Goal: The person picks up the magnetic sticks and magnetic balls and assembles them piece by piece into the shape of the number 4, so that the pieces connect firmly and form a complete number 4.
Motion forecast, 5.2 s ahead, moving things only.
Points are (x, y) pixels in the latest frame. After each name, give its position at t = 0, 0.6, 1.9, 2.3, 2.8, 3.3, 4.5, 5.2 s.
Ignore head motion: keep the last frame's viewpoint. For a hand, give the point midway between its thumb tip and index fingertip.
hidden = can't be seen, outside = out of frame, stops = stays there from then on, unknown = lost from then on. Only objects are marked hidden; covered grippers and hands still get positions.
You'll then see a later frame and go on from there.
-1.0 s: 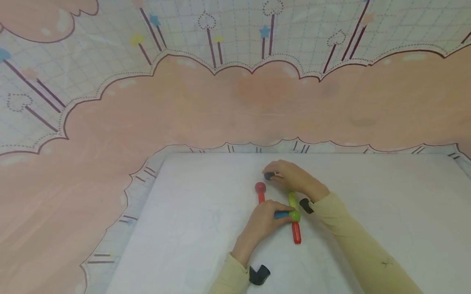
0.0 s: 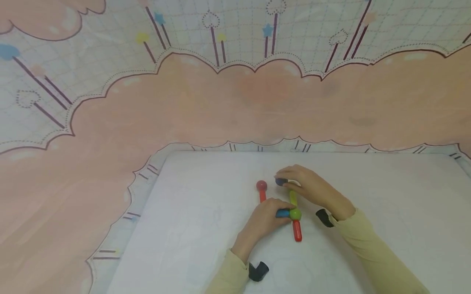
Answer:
dark blue magnetic ball: (280, 180) (292, 190) (311, 214) (309, 227) (307, 239) (305, 246) (300, 247) (302, 249)
left hand: (288, 214) (288, 215) (293, 224) (293, 224) (294, 225) (293, 225) (293, 225) (290, 217)
right hand: (274, 184) (287, 194) (306, 218) (303, 230) (299, 242) (296, 249) (293, 250) (293, 238)

